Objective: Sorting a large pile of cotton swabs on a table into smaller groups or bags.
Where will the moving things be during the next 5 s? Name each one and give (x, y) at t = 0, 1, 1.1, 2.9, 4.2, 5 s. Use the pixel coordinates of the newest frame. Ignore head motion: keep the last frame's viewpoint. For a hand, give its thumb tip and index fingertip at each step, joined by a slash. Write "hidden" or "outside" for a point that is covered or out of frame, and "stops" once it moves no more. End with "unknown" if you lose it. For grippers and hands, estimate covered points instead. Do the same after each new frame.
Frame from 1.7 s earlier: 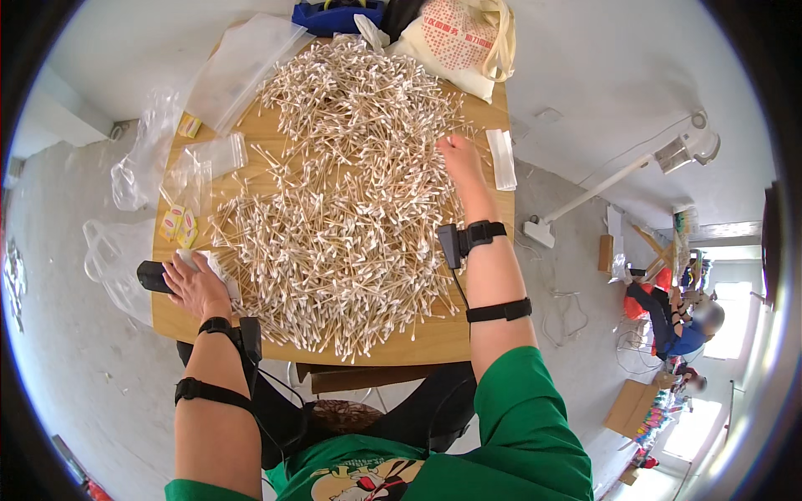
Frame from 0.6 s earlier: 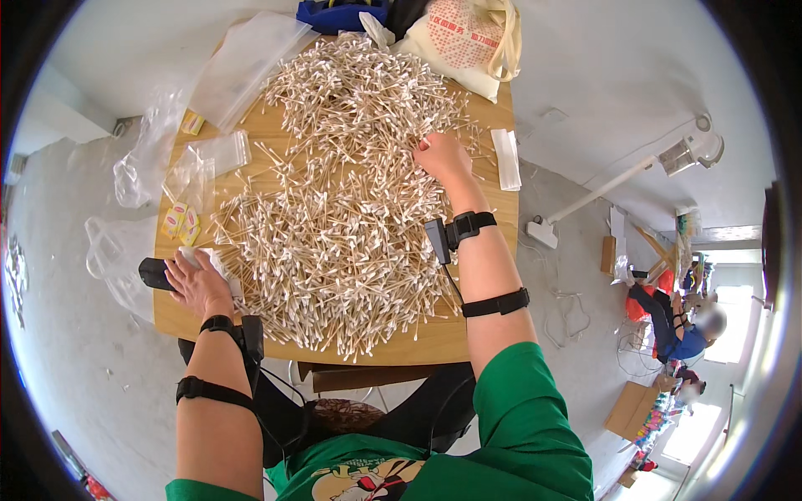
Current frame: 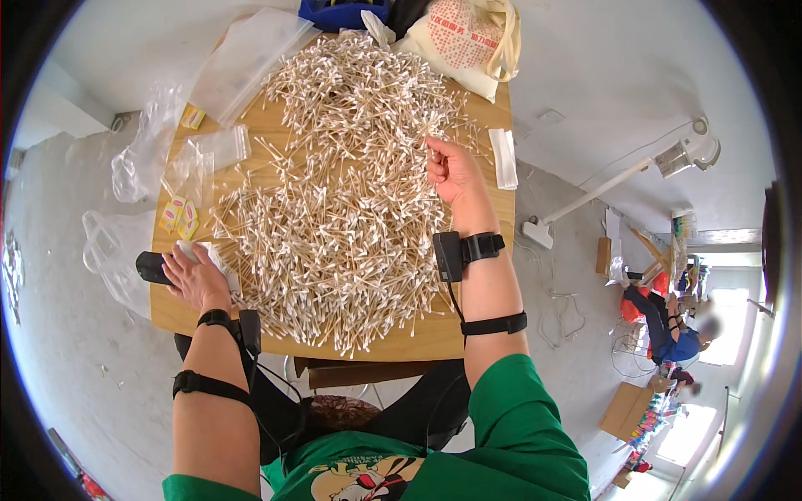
small bunch of cotton swabs: (432, 155) (419, 153) (419, 153) (417, 163) (416, 130) (414, 128)
right hand: (430, 138)/(431, 144) (410, 156)/(421, 164) (409, 157)/(420, 165) (418, 165)/(415, 162) (404, 131)/(410, 133) (411, 129)/(419, 131)

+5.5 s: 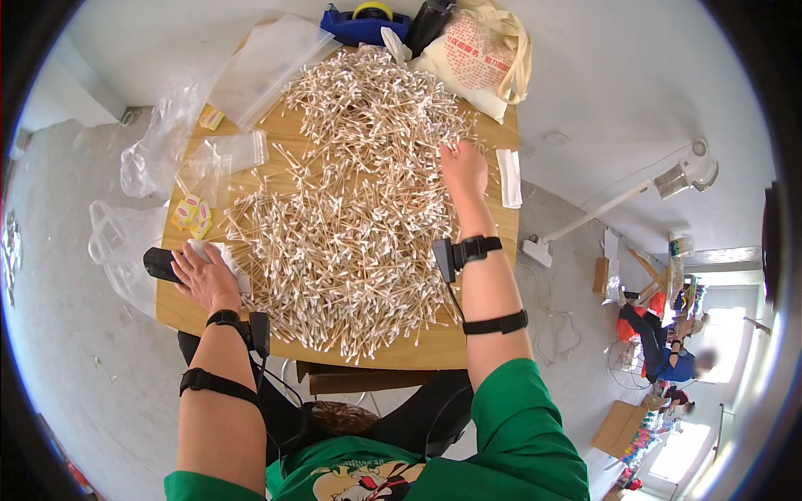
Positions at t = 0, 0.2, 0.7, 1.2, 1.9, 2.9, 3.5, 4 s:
small bunch of cotton swabs: (452, 148) (477, 181) hidden hidden hidden hidden hidden hidden
right hand: (446, 152)/(454, 157) (468, 178)/(464, 196) (343, 374)/(346, 374) (335, 390)/(332, 381) (445, 206)/(438, 191) (432, 218)/(432, 213) (425, 220)/(423, 215) (439, 218)/(434, 203)

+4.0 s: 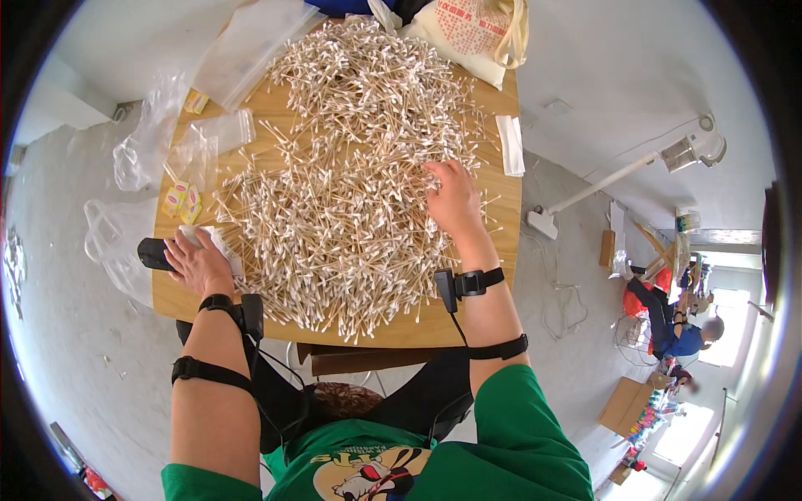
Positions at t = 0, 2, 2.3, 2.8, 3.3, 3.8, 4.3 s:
small bunch of cotton swabs: hidden (419, 139) (416, 148) (410, 158) (411, 151) (419, 178) (416, 194)
right hand: (435, 187)/(430, 172) (420, 139)/(418, 137) (416, 151)/(413, 149) (417, 164)/(409, 158) (408, 158)/(411, 152) (418, 180)/(413, 176) (418, 189)/(412, 189)

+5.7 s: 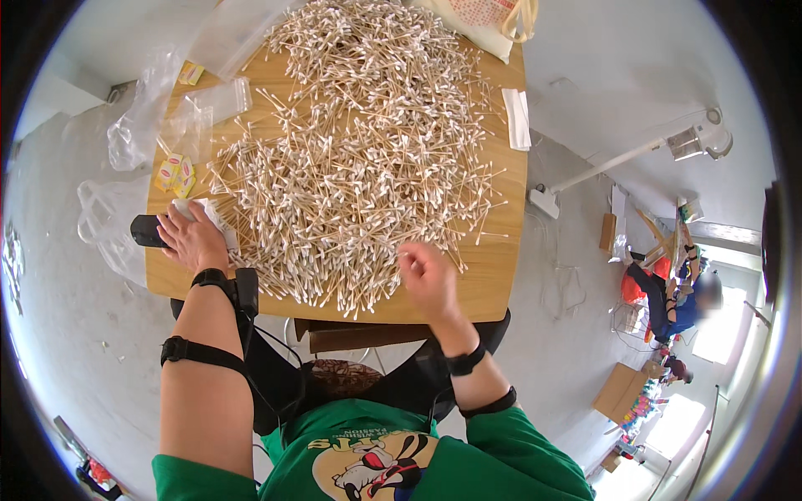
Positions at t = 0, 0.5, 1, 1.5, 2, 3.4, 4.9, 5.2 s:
right hand: (404, 259)/(404, 249) (360, 251)/(338, 222) (309, 206)/(286, 186) (372, 199)/(365, 194) (352, 315)/(350, 306) (475, 58)/(464, 64) (457, 88)/(458, 93) (473, 72)/(476, 82)

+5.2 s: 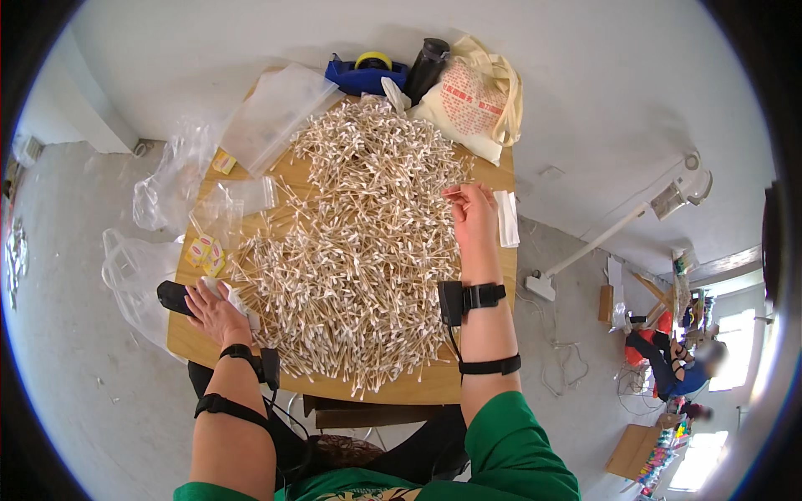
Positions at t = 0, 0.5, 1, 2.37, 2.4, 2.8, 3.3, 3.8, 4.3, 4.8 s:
handful of cotton swabs: hidden hidden hidden (396, 168) (397, 167) (423, 177) (409, 278) (394, 286) hidden hidden
small bunch of cotton swabs: hidden hidden hidden hidden hidden hidden hidden hidden (458, 287) (438, 288)
right hand: (465, 183)/(467, 193) (410, 178)/(417, 182) (404, 188)/(411, 187) (392, 176)/(409, 170) (393, 176)/(410, 171) (415, 187)/(432, 183) (403, 286)/(410, 282) (399, 283)/(402, 275) (457, 267)/(455, 266) (390, 289)/(386, 272)

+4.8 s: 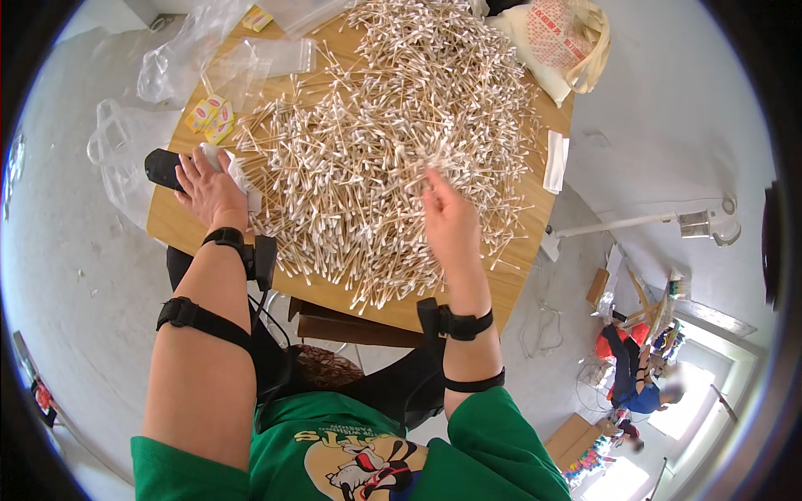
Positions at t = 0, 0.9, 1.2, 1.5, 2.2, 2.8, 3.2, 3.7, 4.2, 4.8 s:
small bunch of cotton swabs: (481, 208) (440, 199) (457, 204) (480, 210) (449, 187) (434, 176) (430, 177) (461, 191) (476, 186) (427, 175)
right hand: (425, 193)/(424, 173) (432, 196)/(438, 191) (404, 174)/(408, 170) (494, 208)/(484, 202) (445, 187)/(451, 179) (432, 179)/(439, 177) (427, 186)/(434, 177) (463, 187)/(470, 191) (476, 180)/(477, 168) (416, 175)/(417, 173)

